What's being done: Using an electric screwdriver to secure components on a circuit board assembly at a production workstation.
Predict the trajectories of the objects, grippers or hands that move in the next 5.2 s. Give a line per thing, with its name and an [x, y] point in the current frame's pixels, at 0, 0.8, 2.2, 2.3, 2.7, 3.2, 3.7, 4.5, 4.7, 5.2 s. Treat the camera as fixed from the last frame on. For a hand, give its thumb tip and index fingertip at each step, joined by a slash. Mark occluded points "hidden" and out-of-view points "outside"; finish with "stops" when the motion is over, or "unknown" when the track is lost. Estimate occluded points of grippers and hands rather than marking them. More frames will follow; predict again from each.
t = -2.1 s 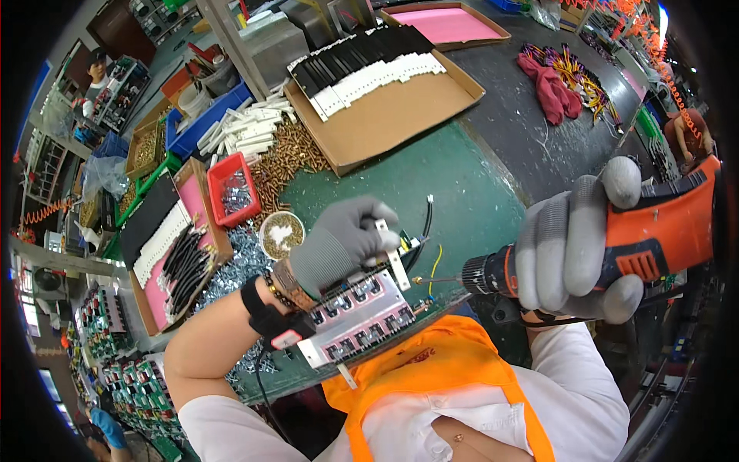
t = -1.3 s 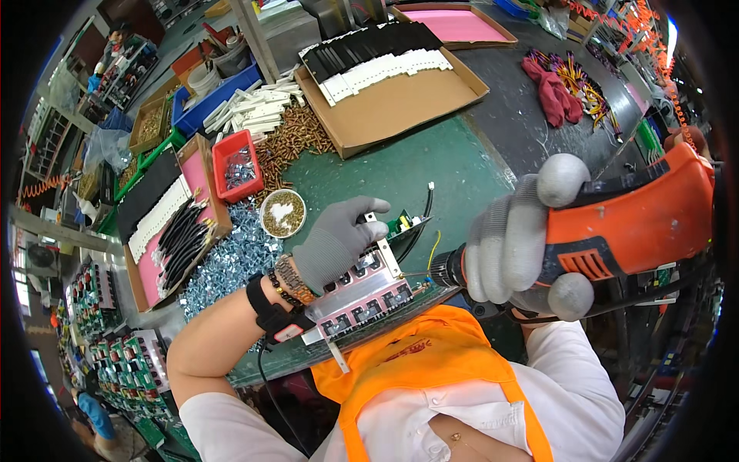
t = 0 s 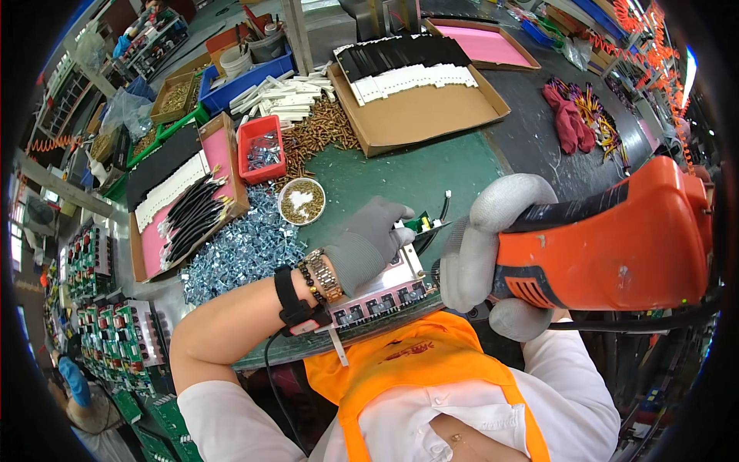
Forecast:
orange electric screwdriver: [572, 252] [578, 264] [581, 253] [578, 254] [568, 249] [601, 197] [605, 203] [632, 270] [637, 260] [585, 173]
left hand: [411, 233]/[413, 213] [406, 230]/[408, 210] [407, 226]/[408, 208] [404, 226]/[407, 209] [406, 226]/[407, 207] [329, 143]/[332, 142] [336, 154]/[337, 152] [398, 282]/[404, 269] [399, 285]/[403, 267] [391, 264]/[378, 196]
right hand: [503, 341]/[491, 214] [488, 339]/[491, 225] [502, 339]/[492, 221] [499, 332]/[492, 213] [477, 330]/[478, 219] [595, 230]/[569, 124] [579, 246]/[556, 145] [646, 327]/[660, 196] [653, 299]/[659, 177] [573, 190]/[540, 106]

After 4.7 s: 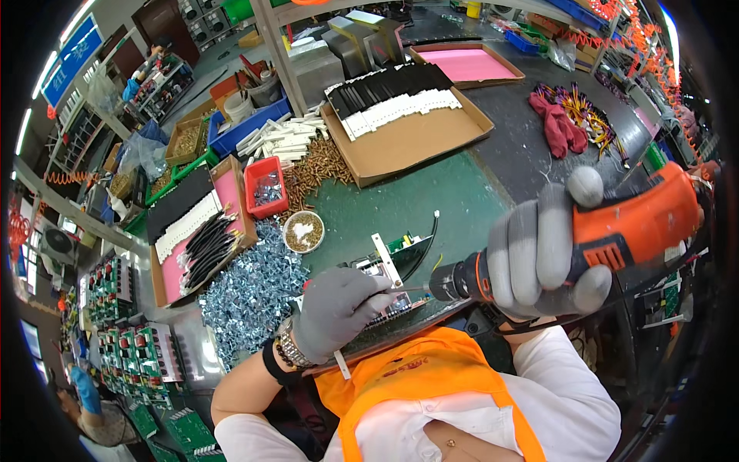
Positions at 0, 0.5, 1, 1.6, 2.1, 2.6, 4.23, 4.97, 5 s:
orange electric screwdriver: [574, 243] [517, 171] [455, 161] [498, 214] [483, 218] [471, 246] [376, 270] [352, 293] [350, 295]
left hand: [383, 297]/[386, 282] [379, 280]/[367, 222] [382, 291]/[377, 237] [378, 268]/[375, 228] [373, 266]/[366, 230] [222, 202]/[220, 194] [334, 364]/[345, 357] stops
right hand: [606, 281]/[586, 153] [499, 189]/[470, 120] [380, 235]/[376, 163] [417, 272]/[413, 185] [420, 274]/[404, 219] [424, 297]/[419, 220] [362, 312]/[311, 167] [316, 352]/[274, 228] [314, 352]/[272, 231]

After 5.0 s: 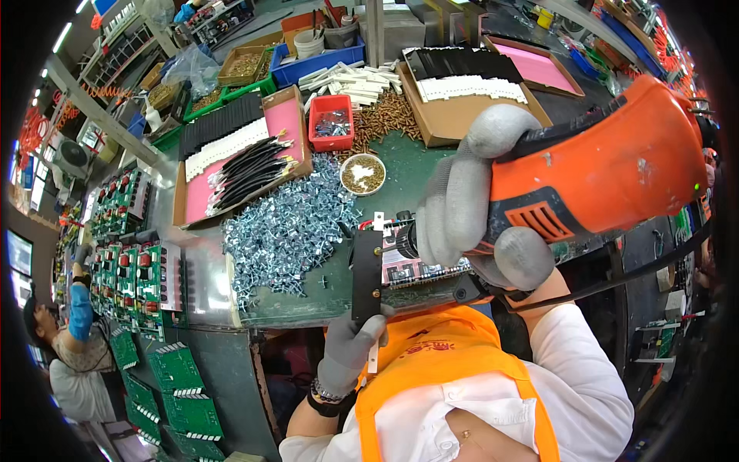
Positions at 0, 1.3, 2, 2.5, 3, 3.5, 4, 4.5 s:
orange electric screwdriver: [560, 185] [456, 139] [430, 159] [408, 185] [414, 118] [421, 118] [522, 193] [544, 204]
circuit board with aluminium heatsink: [421, 256] [411, 260] [415, 259] [415, 258] [417, 250] [419, 249] [420, 244] [506, 221]
black rectangular insulating sheet: [366, 275] [357, 262] [361, 261] [360, 260] [362, 261] [363, 261] [354, 237] hidden
white plastic mounting strip: [376, 292] [372, 281] [373, 277] [373, 278] [374, 276] [375, 276] [372, 279] hidden
left hand: [377, 319]/[389, 314] [375, 297]/[386, 292] [378, 296]/[388, 298] [381, 296]/[391, 295] [379, 295]/[390, 294] [378, 299]/[385, 298] [373, 292]/[383, 271] [512, 264]/[510, 245]
right hand: [496, 250]/[458, 117] [353, 233]/[328, 142] [344, 254]/[338, 158] [336, 271]/[316, 184] [358, 171]/[347, 102] [389, 177]/[367, 98] [528, 197]/[531, 170] [496, 282]/[471, 275]

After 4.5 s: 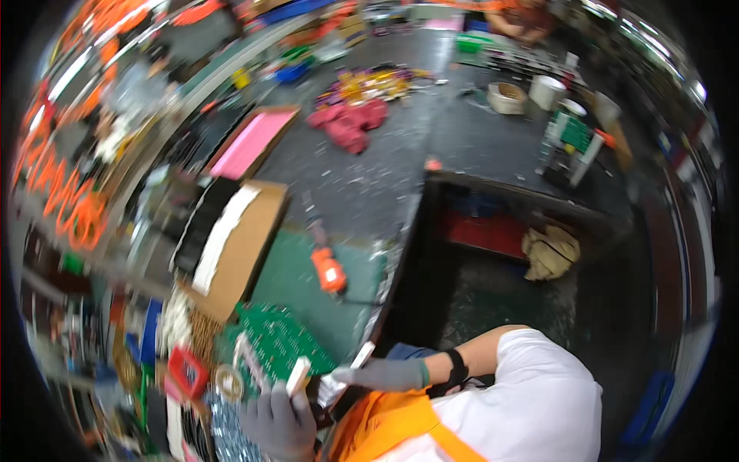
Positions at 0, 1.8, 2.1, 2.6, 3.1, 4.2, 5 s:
orange electric screwdriver: [324, 260] [324, 260] [324, 260] [324, 260] [351, 236] [220, 393] [199, 392]
circuit board with aluminium heatsink: hidden outside outside [282, 424] [293, 391] stops
left hand: [300, 388]/[284, 382] outside outside [274, 440]/[253, 403] [295, 395]/[268, 377] [286, 388]/[240, 370] [254, 456]/[250, 451]
right hand: [337, 377]/[328, 383] [420, 170]/[401, 154] [378, 191]/[363, 185] [342, 224]/[313, 227] [335, 244]/[320, 218] [267, 413]/[211, 366] [237, 400]/[182, 336]

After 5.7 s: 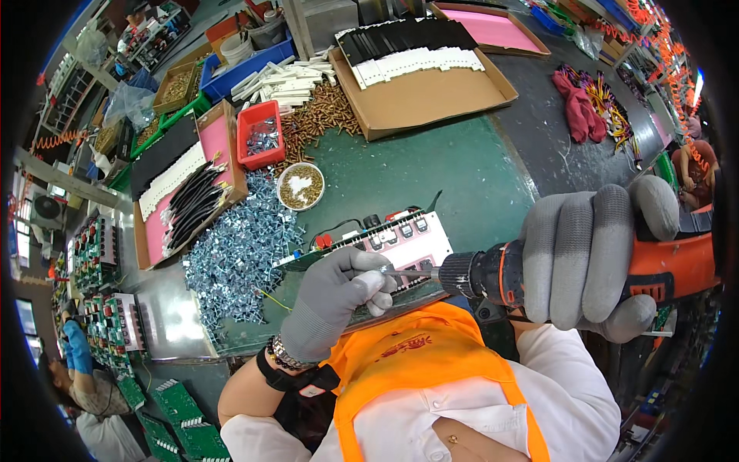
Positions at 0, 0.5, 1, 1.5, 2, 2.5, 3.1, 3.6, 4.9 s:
orange electric screwdriver: [595, 269] [607, 168] [577, 141] [546, 143] [529, 132] [502, 148] [470, 188] [379, 357] [579, 148]
left hand: [376, 277]/[382, 265] [410, 263]/[416, 230] [425, 298]/[405, 230] [429, 290]/[407, 232] [427, 291]/[407, 232] [434, 287]/[410, 230] [264, 324]/[264, 320] [324, 286]/[338, 272] [335, 287]/[335, 257]
right hand: [620, 293]/[634, 134] [594, 196]/[567, 79] [517, 177]/[505, 85] [475, 185]/[465, 88] [469, 182]/[463, 89] [476, 202]/[460, 107] [521, 192]/[477, 59] [544, 412]/[623, 245] [499, 213]/[472, 108]

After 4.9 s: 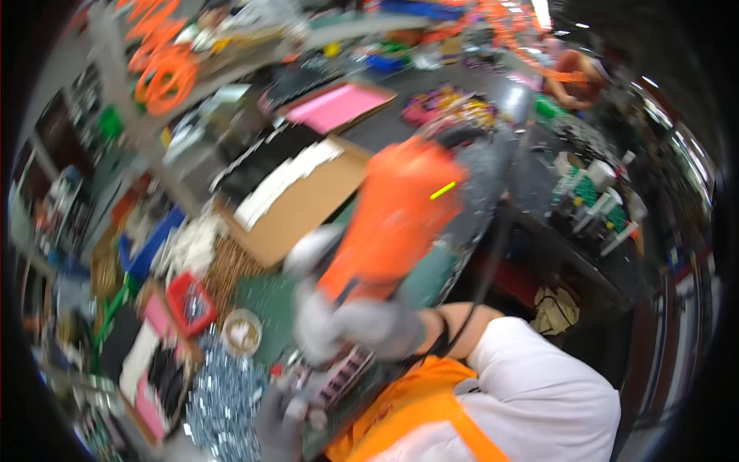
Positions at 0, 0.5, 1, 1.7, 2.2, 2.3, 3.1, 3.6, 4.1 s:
orange electric screwdriver: [381, 231] [312, 289] [285, 309] [248, 333] [245, 342] [246, 350] [232, 377] [233, 358] [241, 338]
left hand: [301, 401]/[291, 379] [354, 405]/[287, 364] [351, 404]/[300, 370] [353, 400]/[303, 372] [353, 398]/[299, 371] [352, 398]/[298, 370] [355, 395]/[300, 369] [356, 396]/[301, 370] [325, 375]/[297, 362]
right hand: [335, 321]/[291, 256] [312, 315]/[268, 241] [269, 379]/[229, 304] [251, 392]/[206, 312] [247, 401]/[198, 317] [245, 405]/[196, 321] [265, 424]/[186, 327] [249, 408]/[194, 315] [249, 398]/[202, 310]

